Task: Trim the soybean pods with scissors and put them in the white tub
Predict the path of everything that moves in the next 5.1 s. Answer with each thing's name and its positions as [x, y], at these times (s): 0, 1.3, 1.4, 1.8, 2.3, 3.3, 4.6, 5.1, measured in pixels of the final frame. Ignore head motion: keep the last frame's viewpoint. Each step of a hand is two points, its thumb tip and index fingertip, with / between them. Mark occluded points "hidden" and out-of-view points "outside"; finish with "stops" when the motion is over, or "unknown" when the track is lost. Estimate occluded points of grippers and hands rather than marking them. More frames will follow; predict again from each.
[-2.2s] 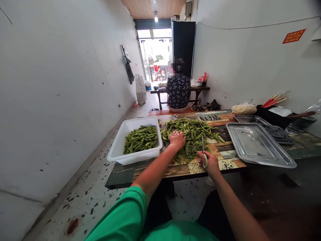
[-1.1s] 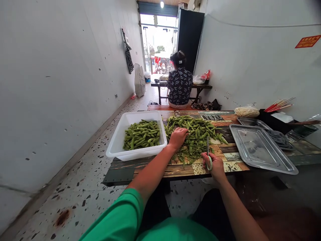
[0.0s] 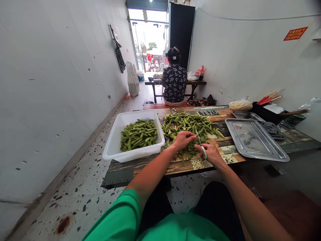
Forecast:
green soybean pod: hidden hidden hidden [184, 132] [196, 136] [195, 137] hidden hidden
left hand: [196, 137]/[195, 137] [181, 128]/[181, 127] [182, 133]/[180, 133] [187, 133]/[185, 134] [197, 137]/[193, 139] [199, 136]/[195, 137] unknown
right hand: [194, 147]/[199, 153] [201, 146]/[200, 151] [200, 147]/[201, 152] [199, 146]/[200, 152] [197, 147]/[200, 151] [196, 149]/[200, 152] [199, 150]/[200, 153] [195, 154]/[199, 157]

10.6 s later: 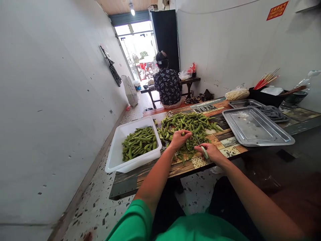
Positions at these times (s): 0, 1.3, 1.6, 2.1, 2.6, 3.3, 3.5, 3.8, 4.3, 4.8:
green soybean pod: [187, 133] [189, 136] [179, 130] hidden hidden hidden hidden hidden hidden hidden
green soybean pod: hidden hidden hidden hidden hidden [190, 137] [189, 136] [189, 137] [188, 134] [174, 127]
left hand: [192, 133]/[192, 134] [194, 132]/[191, 138] [181, 128]/[179, 129] [183, 134]/[181, 133] unknown
right hand: [193, 148]/[198, 151] [192, 143]/[194, 150] [194, 143]/[197, 149] [193, 146]/[196, 151] [194, 141]/[196, 147] [191, 145]/[197, 151] [191, 145]/[195, 150] [192, 144]/[195, 150] [193, 143]/[195, 150] [194, 147]/[197, 152]

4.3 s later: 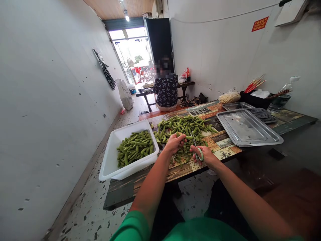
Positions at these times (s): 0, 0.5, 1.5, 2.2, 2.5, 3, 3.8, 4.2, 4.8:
green soybean pod: [185, 137] [171, 130] hidden hidden hidden hidden hidden hidden hidden
left hand: [187, 135]/[184, 137] [176, 129]/[174, 130] [185, 138]/[185, 137] [192, 139]/[190, 142] [193, 142]/[193, 143] [188, 132]/[183, 133] [184, 132]/[179, 133] [178, 136]/[179, 135] [189, 137]/[189, 138]
right hand: [189, 146]/[192, 152] [191, 149]/[194, 155] [193, 148]/[196, 153] [192, 150]/[198, 155] [192, 150]/[200, 156] [192, 146]/[194, 153] [193, 143]/[196, 150] [195, 145]/[196, 151] [191, 149]/[196, 153]

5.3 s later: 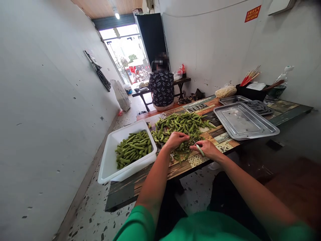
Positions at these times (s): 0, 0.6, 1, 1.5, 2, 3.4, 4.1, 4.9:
green soybean pod: [188, 137] [184, 135] [185, 136] [154, 122] hidden hidden hidden hidden
left hand: [190, 138]/[190, 139] [185, 131]/[183, 133] [188, 134]/[185, 135] [155, 123]/[153, 122] [169, 139]/[170, 140] [184, 136]/[183, 136] [183, 134]/[177, 135] [151, 131]/[149, 124]
right hand: [190, 148]/[198, 152] [188, 143]/[191, 150] [188, 141]/[191, 147] [193, 141]/[196, 147] [194, 143]/[196, 148] [187, 143]/[193, 149] [182, 145]/[187, 150] [192, 142]/[194, 148]

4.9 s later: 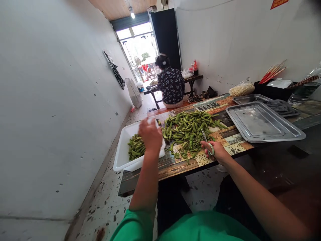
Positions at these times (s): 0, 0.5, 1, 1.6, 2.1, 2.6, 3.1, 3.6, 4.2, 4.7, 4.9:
scissors with pale green handles: [207, 143] [206, 144] [201, 145] [202, 142] [200, 144] [200, 144] [210, 143] [206, 146] [206, 144] [201, 146] [201, 144]
left hand: [161, 127]/[159, 121] [179, 137]/[180, 133] [186, 133]/[188, 132] [194, 137]/[194, 137] [190, 131]/[185, 132] [189, 131]/[185, 132] [186, 133]/[190, 133] [194, 134]/[193, 136] [195, 136]/[194, 138] [192, 132]/[189, 134] [193, 133]/[189, 135]
right hand: [201, 141]/[203, 147] [199, 143]/[202, 148] [193, 144]/[198, 151] [193, 141]/[199, 148] [192, 144]/[195, 149] [193, 143]/[197, 149] [203, 142]/[205, 148] [198, 146]/[202, 151] [198, 144]/[202, 150] [193, 144]/[197, 151] [194, 142]/[197, 149]

